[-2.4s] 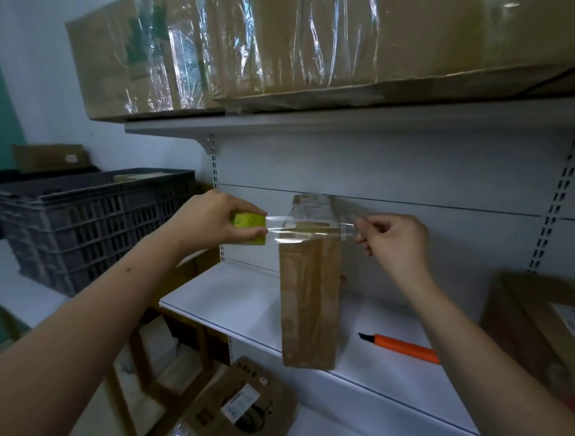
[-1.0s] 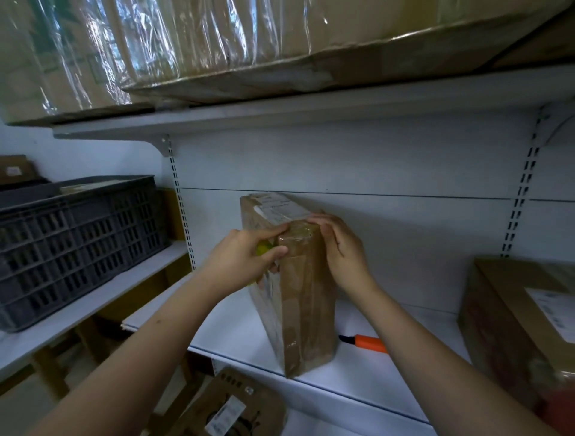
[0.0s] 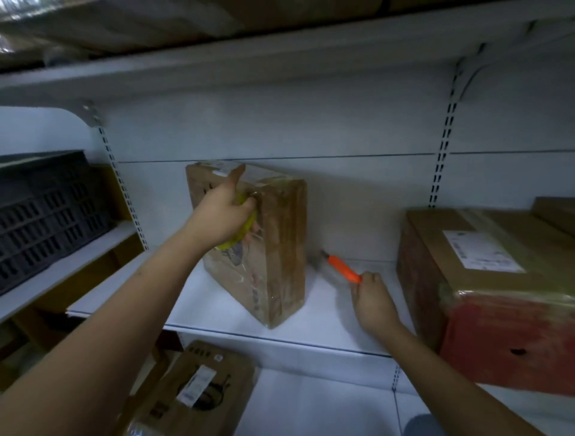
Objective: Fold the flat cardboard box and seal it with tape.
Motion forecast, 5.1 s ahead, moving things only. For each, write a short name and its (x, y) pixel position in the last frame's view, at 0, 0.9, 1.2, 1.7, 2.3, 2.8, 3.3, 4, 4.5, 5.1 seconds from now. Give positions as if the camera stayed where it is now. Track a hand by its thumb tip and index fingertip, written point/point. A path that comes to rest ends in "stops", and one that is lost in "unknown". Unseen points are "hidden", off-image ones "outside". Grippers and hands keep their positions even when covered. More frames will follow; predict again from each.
cardboard box with torn label: (252, 247) (278, 248) (272, 242) (272, 242) (272, 242) (272, 242) (272, 242) (272, 242) (272, 242) (279, 238)
yellow-green roll of clear tape: (237, 225) (248, 239) (249, 244) (250, 247) (263, 297) (289, 355) (365, 404) (362, 390) (357, 386) (356, 382)
orange utility knife: (344, 269) (258, 145) (270, 175) (293, 232) (363, 277) (349, 300) (369, 313) stops
left hand: (255, 195)/(245, 162) (271, 214)/(263, 210) (261, 217)/(263, 222) (265, 212)/(265, 220) (273, 259)/(274, 267) (297, 314)/(297, 321) (375, 368)/(374, 369) (359, 359)/(342, 353) (351, 334)/(360, 359) (260, 246)/(267, 258)
right hand: (359, 286)/(361, 288) (273, 155)/(286, 157) (290, 208)/(297, 166) (321, 311)/(296, 237) (370, 317)/(369, 273) (346, 308)/(338, 307) (375, 360)/(378, 364) (363, 344)/(365, 346) (363, 344)/(367, 341) (318, 197)/(330, 166)

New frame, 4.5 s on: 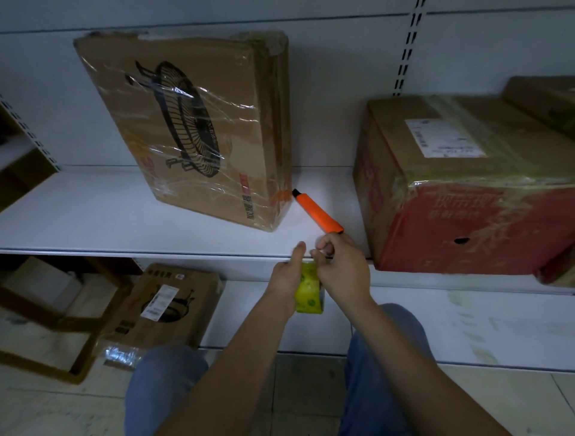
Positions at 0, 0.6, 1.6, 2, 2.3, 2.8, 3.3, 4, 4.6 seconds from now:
cardboard box with torn label: (193, 130) (204, 136) (203, 142) (170, 140) (196, 188) (178, 188) (184, 201) (209, 207) (287, 198)
orange utility knife: (317, 213) (317, 213) (317, 213) (317, 213) (317, 213) (317, 213) (317, 213) (292, 185) (311, 186)
left hand: (303, 243)/(312, 265) (177, 146)/(190, 162) (181, 35)/(221, 46) (94, 102)/(134, 80) (42, 118)/(73, 159) (21, 122)/(8, 102) (25, 173)/(49, 169) (106, 218)/(115, 227) (205, 197)/(198, 190)
right hand: (314, 251)/(318, 248) (248, 67)/(263, 16) (223, 163)/(284, 70) (193, 198)/(235, 76) (181, 264)/(144, 157) (219, 206)/(230, 149) (187, 224)/(191, 203) (288, 198)/(289, 215) (319, 201)/(334, 199)

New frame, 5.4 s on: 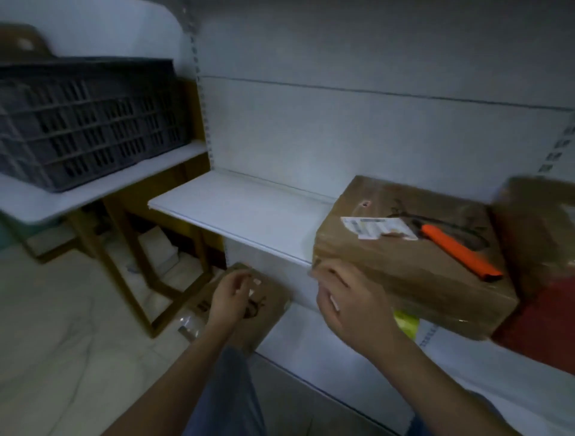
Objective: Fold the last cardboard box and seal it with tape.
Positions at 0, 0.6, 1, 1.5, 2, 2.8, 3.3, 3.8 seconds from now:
cardboard box with intact shipping label: (243, 307) (229, 306) (236, 313) (248, 325) (307, 371) (324, 382) (326, 386) (322, 393)
right hand: (323, 281)/(316, 270) (236, 337)/(256, 336) unknown

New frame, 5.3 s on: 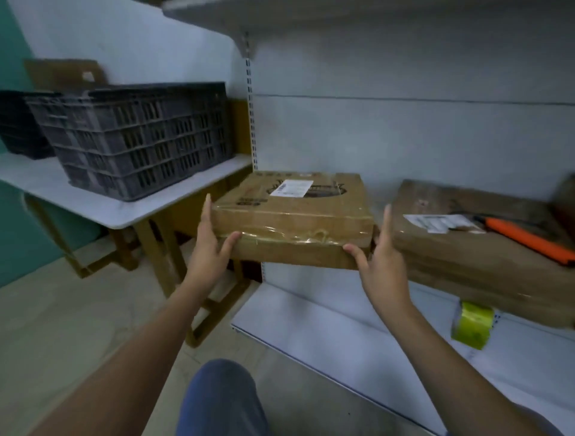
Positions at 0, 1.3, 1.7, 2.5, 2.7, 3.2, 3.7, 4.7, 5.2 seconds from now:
cardboard box with torn label: (481, 247) (453, 243) (457, 235) (474, 250) stops
cardboard box with intact shipping label: (292, 216) (311, 205) (311, 205) (311, 205) (311, 205) (307, 205) (311, 207) (302, 201) (303, 201)
yellow-green roll of clear tape: (473, 325) (466, 326) (470, 331) (383, 324) (328, 311) (292, 268) (286, 260) (325, 248) (323, 256)
left hand: (242, 228)/(208, 191) (483, 312)/(443, 292) (485, 297)/(486, 299) (402, 292)/(407, 302) (341, 278)/(346, 289) (296, 241)/(301, 249) (291, 230)/(297, 239) (333, 249)/(334, 198) (302, 267)/(298, 256)
right hand: (344, 243)/(388, 203) (544, 312)/(513, 258) (538, 285)/(525, 229) (425, 277)/(424, 261) (379, 248)/(376, 230) (320, 237)/(323, 212) (343, 235)/(324, 215) (339, 241)/(334, 238) (358, 244)/(353, 241)

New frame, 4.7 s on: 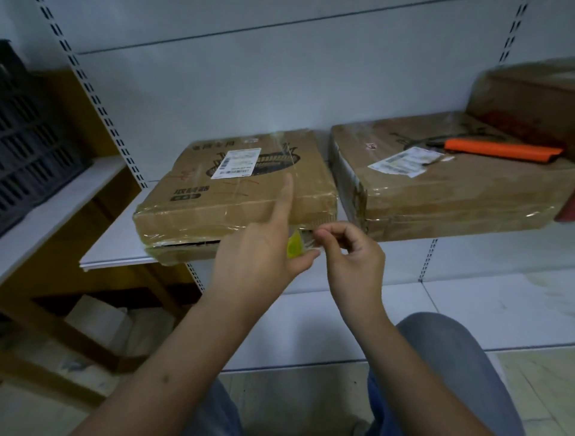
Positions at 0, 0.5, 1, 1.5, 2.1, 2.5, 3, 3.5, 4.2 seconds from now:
cardboard box with intact shipping label: (238, 193) (238, 193) (214, 195) (211, 193) (212, 193) (212, 194) (208, 195) (222, 194) (223, 197)
yellow-green roll of clear tape: (296, 245) (294, 255) (253, 248) (259, 251) (271, 244) (266, 245) (253, 253) (159, 268) (81, 254)
left hand: (323, 247)/(295, 173) (290, 291)/(271, 275) (256, 278)/(233, 264) (270, 286)/(238, 274) (289, 273)/(257, 270) (275, 272)/(256, 252) (252, 286)/(226, 272) (175, 279)/(147, 289) (119, 264)/(78, 270)
right hand: (320, 231)/(316, 231) (340, 222)/(334, 222) (323, 216)/(318, 221) (309, 210)/(304, 211) (296, 220)/(307, 191) (311, 215)/(307, 199) (293, 217)/(305, 191) (293, 211)/(306, 197) (291, 211)/(308, 198)

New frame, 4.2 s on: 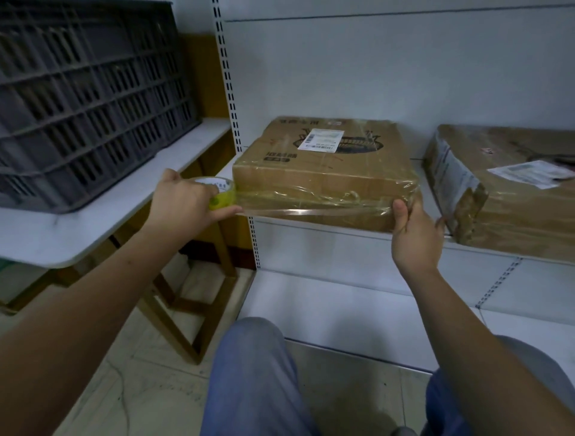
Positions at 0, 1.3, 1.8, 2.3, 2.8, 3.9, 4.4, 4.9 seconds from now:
cardboard box with intact shipping label: (328, 173) (337, 163) outside (513, 14) (456, 1) outside stops
yellow-green roll of clear tape: (214, 193) (221, 190) (265, 171) (425, 71) (391, 64) (406, 137) (421, 142) (391, 145)
left hand: (243, 209)/(205, 207) (238, 201)/(234, 189) (282, 148)/(279, 149) (426, 10)/outside outside/(393, 54) (404, 90)/(420, 98) (425, 87)/(432, 107) (391, 86)/(400, 105)
right hand: (402, 197)/(413, 189) (409, 180)/(407, 170) outside outside/(431, 18) outside/(376, 29) outside outside (445, 76)/(434, 57)

